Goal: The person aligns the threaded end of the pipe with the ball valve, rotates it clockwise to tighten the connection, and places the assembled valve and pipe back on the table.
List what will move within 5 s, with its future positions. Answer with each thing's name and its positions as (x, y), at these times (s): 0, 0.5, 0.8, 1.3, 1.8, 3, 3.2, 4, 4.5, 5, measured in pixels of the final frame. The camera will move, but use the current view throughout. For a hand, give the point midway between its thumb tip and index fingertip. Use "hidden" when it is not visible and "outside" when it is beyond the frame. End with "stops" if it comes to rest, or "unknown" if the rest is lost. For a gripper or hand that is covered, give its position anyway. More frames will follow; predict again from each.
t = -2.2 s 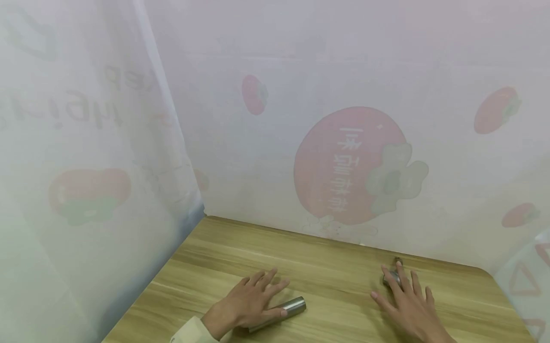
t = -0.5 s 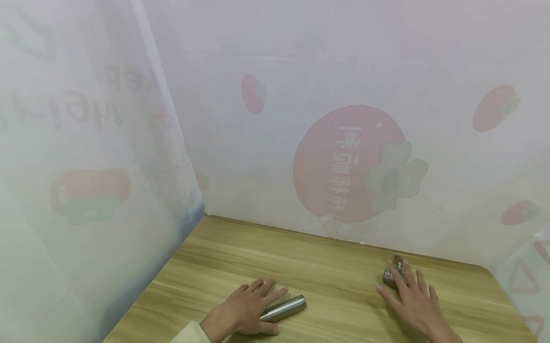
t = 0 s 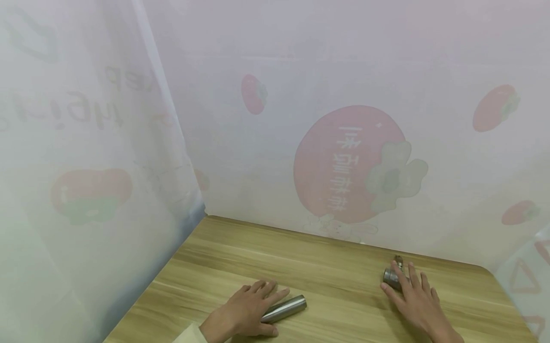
left hand: (274, 309) (274, 309) (272, 310) (270, 314) (269, 315) (268, 316) (268, 316) (266, 316) (265, 314) (267, 311)

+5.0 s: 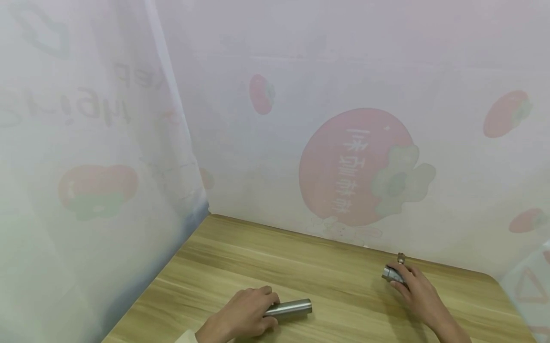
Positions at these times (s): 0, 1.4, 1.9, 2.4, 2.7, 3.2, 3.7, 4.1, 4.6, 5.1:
steel pipe: (282, 310) (287, 286) (290, 280) (293, 274) (296, 273) (300, 269) (300, 267) (302, 268) (305, 270) (310, 272)
metal ball valve with lever handle: (396, 275) (392, 275) (385, 275) (381, 275) (379, 276) (375, 276) (373, 277) (371, 278) (369, 280) (367, 280)
left hand: (269, 313) (274, 286) (276, 280) (278, 274) (281, 271) (284, 267) (285, 267) (286, 267) (290, 268) (294, 269)
right hand: (377, 271) (377, 264) (371, 264) (367, 263) (364, 264) (362, 265) (360, 267) (359, 268) (358, 272) (355, 272)

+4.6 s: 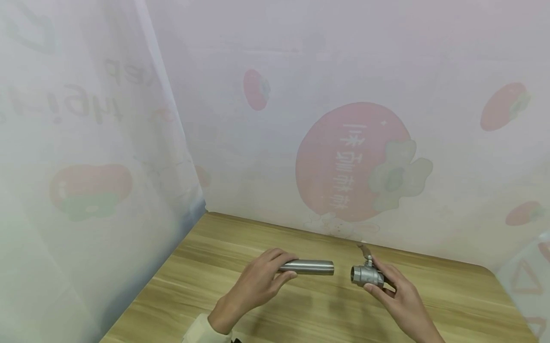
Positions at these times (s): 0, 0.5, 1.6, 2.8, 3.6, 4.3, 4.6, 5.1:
steel pipe: (303, 267) (308, 269) (316, 272) (319, 274) stops
left hand: (288, 266) (292, 267) (297, 270) (299, 272) (300, 271) (301, 272) (302, 272) (304, 267)

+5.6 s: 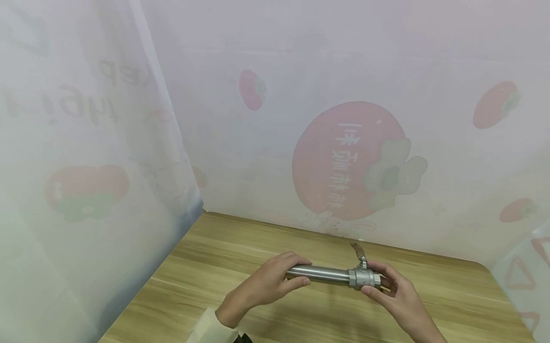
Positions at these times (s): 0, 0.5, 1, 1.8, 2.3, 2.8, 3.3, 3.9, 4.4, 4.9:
right hand: (352, 271) (352, 271) (353, 271) (355, 270) (356, 268) (356, 267) (359, 266) stops

